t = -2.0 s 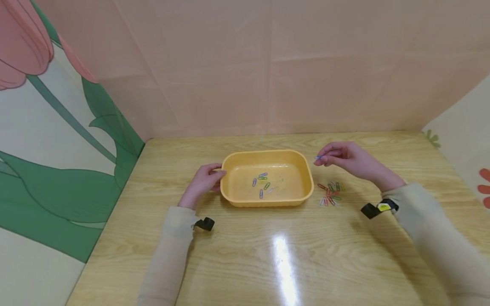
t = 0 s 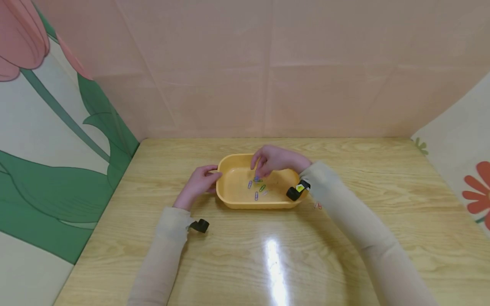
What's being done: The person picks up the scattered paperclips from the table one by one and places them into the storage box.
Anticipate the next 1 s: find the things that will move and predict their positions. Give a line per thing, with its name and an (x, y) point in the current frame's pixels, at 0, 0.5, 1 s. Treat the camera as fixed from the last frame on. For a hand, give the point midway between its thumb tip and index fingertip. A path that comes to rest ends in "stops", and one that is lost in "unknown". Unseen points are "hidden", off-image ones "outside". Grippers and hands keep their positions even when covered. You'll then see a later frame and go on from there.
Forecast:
right hand: (264, 172) (266, 175) (270, 163)

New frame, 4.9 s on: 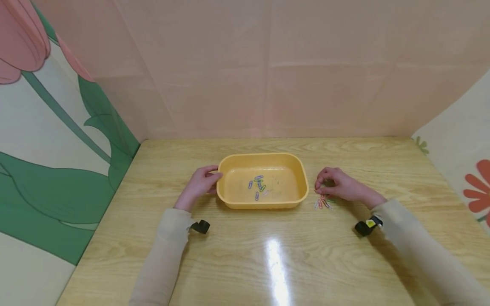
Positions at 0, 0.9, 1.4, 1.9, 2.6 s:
red paperclip: (318, 190) (319, 190) (319, 189) (314, 183) (301, 151)
right hand: (327, 191) (329, 191) (329, 192) (324, 182) (311, 147)

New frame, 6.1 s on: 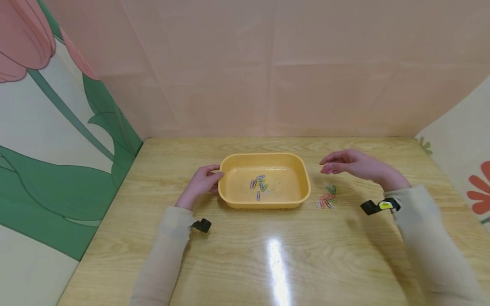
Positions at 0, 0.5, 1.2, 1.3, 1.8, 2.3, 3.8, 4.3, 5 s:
pink paperclip: (322, 204) (322, 204) (322, 204) (322, 204) (322, 204) (321, 202) (324, 179) (315, 162) (289, 153)
right hand: (334, 166) (337, 178) (332, 191) (331, 193) (329, 199) (330, 201) (334, 178) (327, 155) (299, 147)

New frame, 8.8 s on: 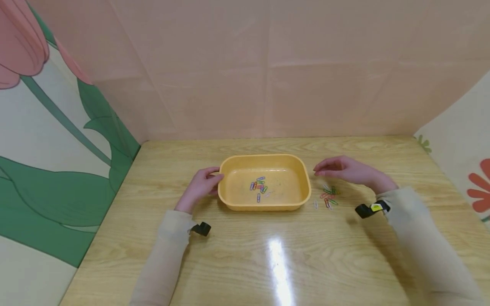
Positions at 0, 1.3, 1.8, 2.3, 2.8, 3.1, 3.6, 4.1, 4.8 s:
white striped paperclip: (316, 205) (316, 205) (314, 202) (314, 201) (314, 201) (314, 201) (315, 188) (320, 159) hidden
right hand: (328, 173) (323, 198) (325, 201) (325, 200) (325, 200) (325, 200) (328, 190) (330, 161) unknown

